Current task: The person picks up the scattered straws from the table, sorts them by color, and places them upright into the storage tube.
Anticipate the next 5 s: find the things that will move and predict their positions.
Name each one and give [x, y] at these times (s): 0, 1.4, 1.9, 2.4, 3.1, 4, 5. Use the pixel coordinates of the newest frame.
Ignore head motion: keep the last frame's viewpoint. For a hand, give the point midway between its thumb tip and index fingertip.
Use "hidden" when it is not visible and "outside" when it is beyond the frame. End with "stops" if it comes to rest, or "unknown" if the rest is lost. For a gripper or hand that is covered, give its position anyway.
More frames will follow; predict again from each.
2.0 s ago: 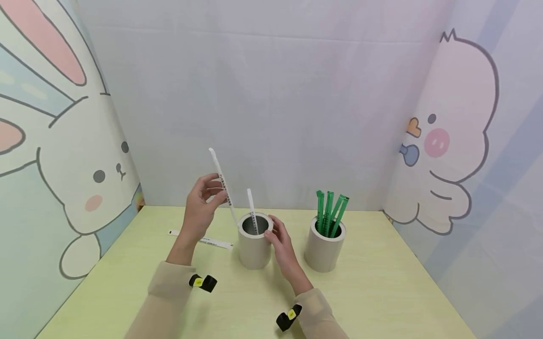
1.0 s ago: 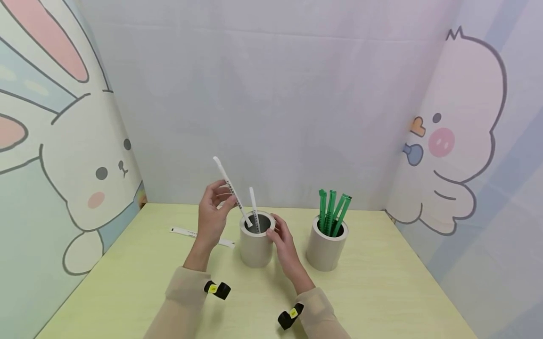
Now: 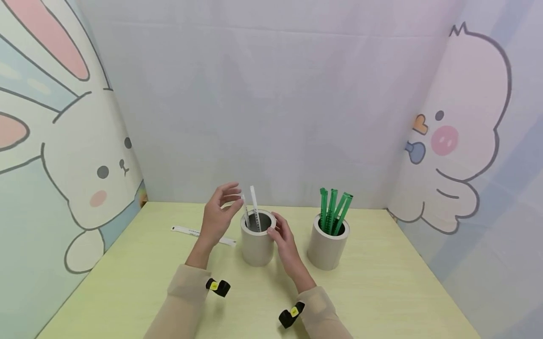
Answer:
white paper-wrapped straw: [199, 234] [199, 234] [199, 234] [203, 240] [203, 246] [210, 219] [220, 200]
left hand: [238, 193] [207, 225] [202, 239] [202, 243] [201, 247] [205, 222] [216, 203]

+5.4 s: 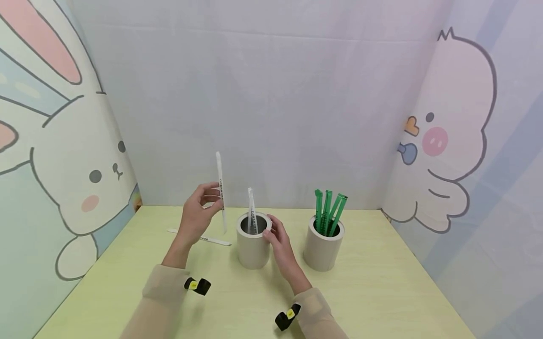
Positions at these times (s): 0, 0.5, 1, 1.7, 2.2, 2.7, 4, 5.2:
white paper-wrapped straw: [221, 192] [218, 185] [222, 186] [239, 197] [249, 214] stops
left hand: [219, 195] [218, 187] [221, 188] [238, 198] [234, 197] [227, 195] [200, 230] [195, 245]

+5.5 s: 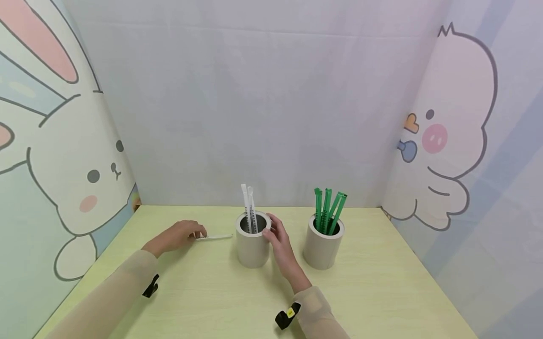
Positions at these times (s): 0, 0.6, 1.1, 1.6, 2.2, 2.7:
white paper-wrapped straw: [201, 239] [211, 217] [211, 200] [211, 192] [215, 184] [221, 184]
left hand: [197, 240] [205, 221] [207, 204] [207, 195] [213, 185] [218, 185]

